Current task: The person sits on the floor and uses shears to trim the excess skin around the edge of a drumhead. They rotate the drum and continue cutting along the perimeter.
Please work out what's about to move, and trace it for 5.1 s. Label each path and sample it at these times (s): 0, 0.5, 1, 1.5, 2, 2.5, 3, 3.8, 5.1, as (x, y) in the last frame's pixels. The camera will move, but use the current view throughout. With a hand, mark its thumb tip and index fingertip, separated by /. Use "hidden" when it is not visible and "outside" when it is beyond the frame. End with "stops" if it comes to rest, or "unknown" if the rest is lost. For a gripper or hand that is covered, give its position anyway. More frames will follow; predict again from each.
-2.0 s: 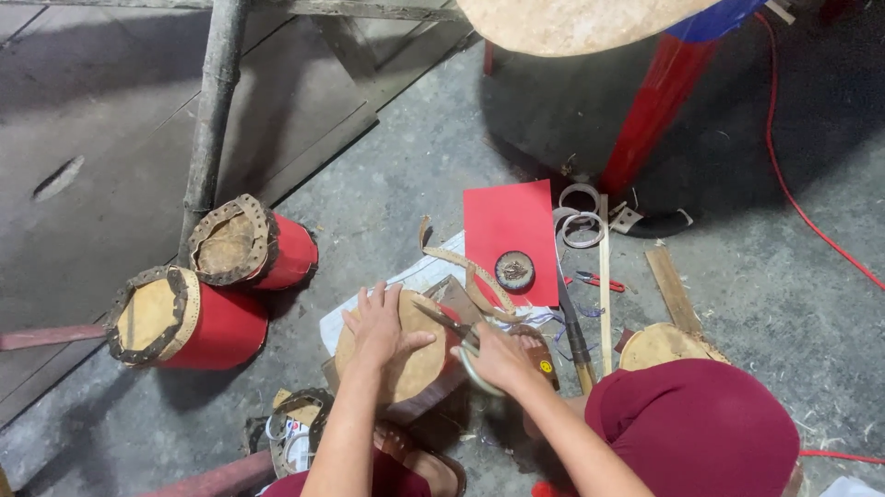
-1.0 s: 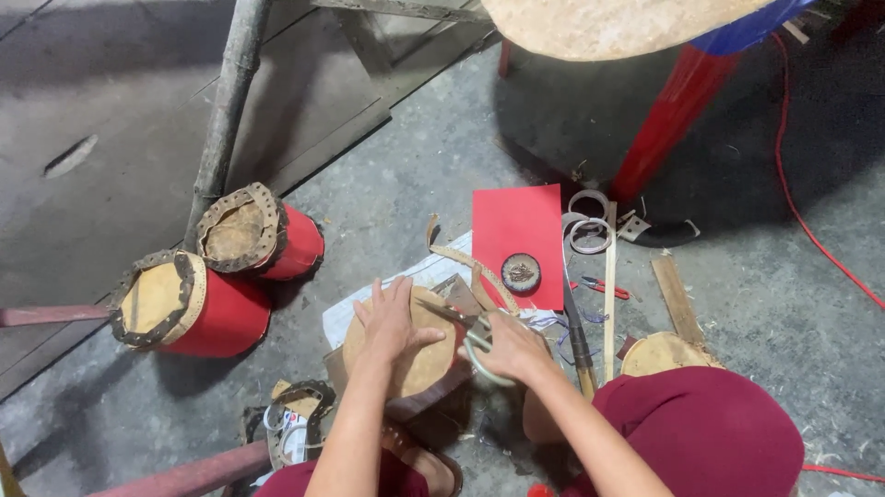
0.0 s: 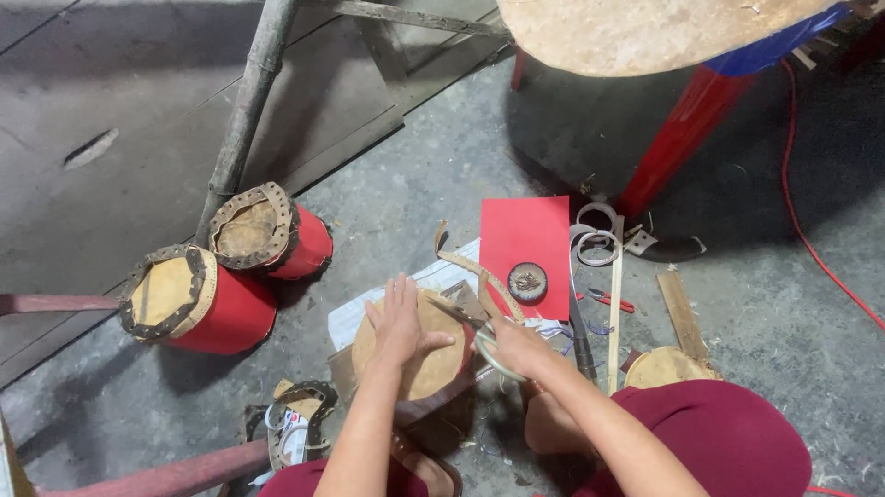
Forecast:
left hand: (459, 345)/(415, 283) (457, 343)/(413, 281) (458, 342)/(412, 282) (455, 341)/(395, 284) (373, 321)/(366, 317) (474, 342)/(425, 283) (475, 345)/(425, 284) (471, 345)/(426, 285) (382, 316)/(373, 295)
right hand: (473, 349)/(484, 341) (462, 336)/(471, 326) (469, 330)/(481, 319) (480, 340)/(483, 325) (476, 350)/(484, 344) (473, 346)/(486, 340) (468, 343)/(480, 323) (467, 334)/(477, 309) (471, 355)/(476, 353)

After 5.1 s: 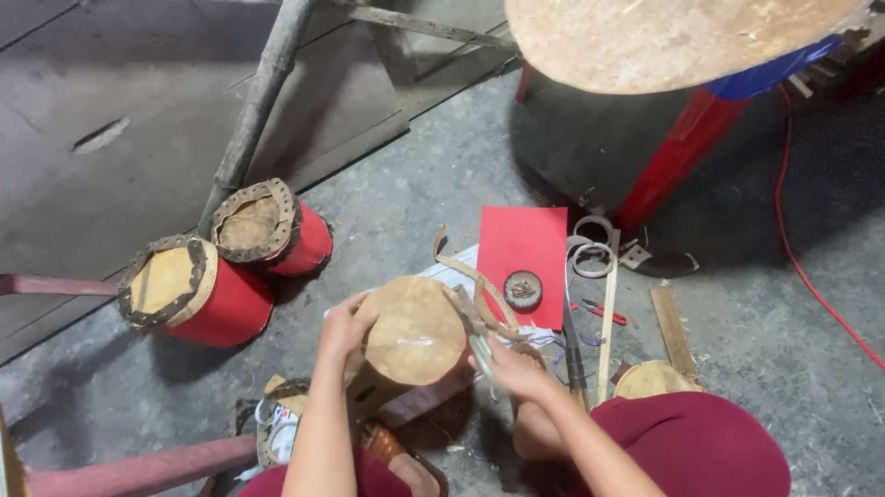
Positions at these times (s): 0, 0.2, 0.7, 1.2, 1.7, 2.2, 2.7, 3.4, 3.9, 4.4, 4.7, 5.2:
large metal shears: (474, 334) (474, 338) (476, 332) (480, 327) (483, 329) (544, 343) (528, 343) (496, 327) (544, 323) (472, 297) (475, 296) (483, 303)
left hand: (377, 315)/(369, 294) (439, 336)/(407, 298) (465, 350)/(436, 301) (470, 351)/(439, 302) (470, 354)/(442, 307) (463, 351)/(442, 310) (456, 292)/(453, 297) (466, 289)/(466, 291) (454, 324)/(452, 306) (458, 307)/(457, 306) (471, 309)/(470, 316) (459, 342)/(461, 331)
right hand: (463, 355)/(468, 353) (464, 361)/(474, 353) (461, 359)/(478, 348) (481, 350)/(485, 341) (476, 359)/(493, 343) (531, 358)/(531, 359) (526, 365)/(525, 355) (493, 353)/(502, 336) (519, 336)/(527, 328) (447, 318)/(449, 309) (452, 317)/(452, 313) (463, 320)/(468, 322)

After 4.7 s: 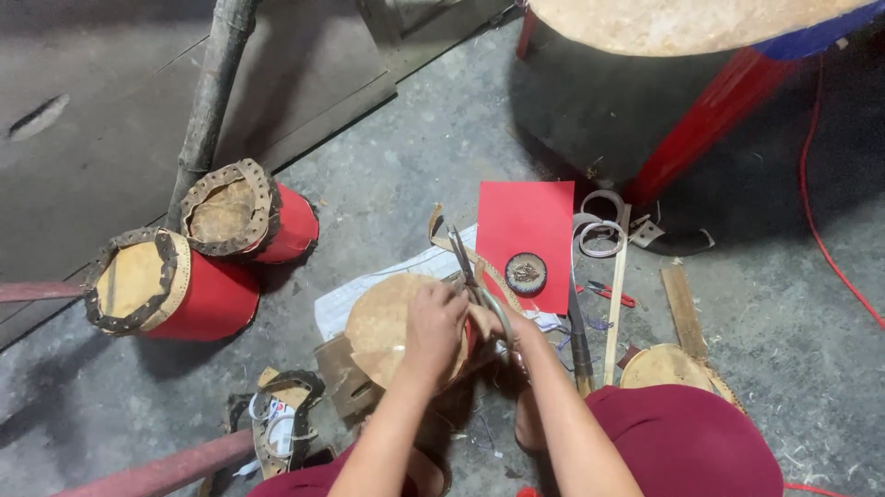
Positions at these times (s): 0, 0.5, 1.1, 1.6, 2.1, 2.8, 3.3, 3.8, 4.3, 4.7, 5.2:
large metal shears: (477, 287) (486, 297) (499, 282) (485, 312) (465, 299) (496, 299) (497, 312) (522, 350) (501, 356) (490, 367) (484, 369)
left hand: (473, 305)/(472, 312) (462, 349)/(464, 337) (462, 351)/(463, 337) (448, 343)/(448, 330) (360, 328)/(348, 315) (371, 324)/(355, 308) (468, 334)/(472, 330) (441, 325)/(445, 316) (480, 340)/(477, 343) (446, 347)/(452, 343) (446, 352)/(454, 338)
right hand: (452, 313)/(452, 305) (465, 317)/(470, 317) (471, 310)/(477, 302) (473, 331)/(474, 328) (442, 328)/(457, 308) (476, 323)/(477, 320) (476, 340)/(474, 332) (507, 395)/(541, 367) (495, 384)/(517, 371) (473, 395)/(501, 366) (465, 383)/(476, 381)

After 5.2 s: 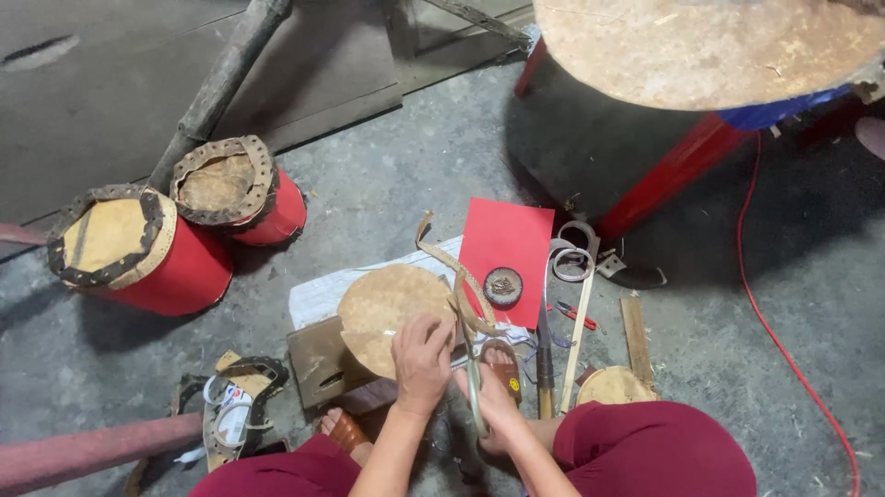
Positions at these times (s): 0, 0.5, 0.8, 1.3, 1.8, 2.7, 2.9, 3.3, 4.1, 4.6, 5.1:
large metal shears: (472, 360) (462, 347) (473, 351) (476, 349) (469, 346) (483, 349) (485, 353) (485, 349) (487, 340) (482, 335) (478, 332)
right hand: (455, 370)/(460, 374) (449, 352)/(454, 364) (462, 358)/(464, 369) (466, 359)/(475, 372) (455, 347)/(468, 363) (476, 368)/(485, 379) (470, 360)/(485, 379) (473, 357)/(490, 369) (469, 351)/(479, 356) (465, 353)/(478, 352) (458, 335)/(471, 339)

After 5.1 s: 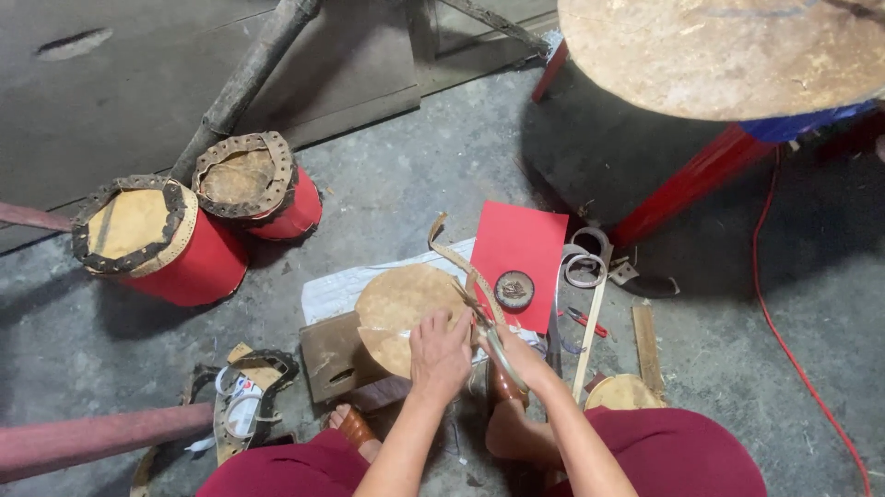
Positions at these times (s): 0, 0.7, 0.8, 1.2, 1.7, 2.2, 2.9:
large metal shears: (491, 333) (529, 337) (529, 335) (511, 350) (488, 340) (486, 326) (489, 315)
left hand: (462, 343)/(470, 316) (459, 331)/(464, 309) (472, 323)/(462, 310) (459, 309)/(458, 311) stops
right hand: (471, 335)/(483, 340) (511, 338)/(514, 346) (505, 343)/(510, 342) (498, 365)/(507, 368) (471, 350)/(478, 355) (477, 330)/(482, 337) (484, 324)/(489, 324)

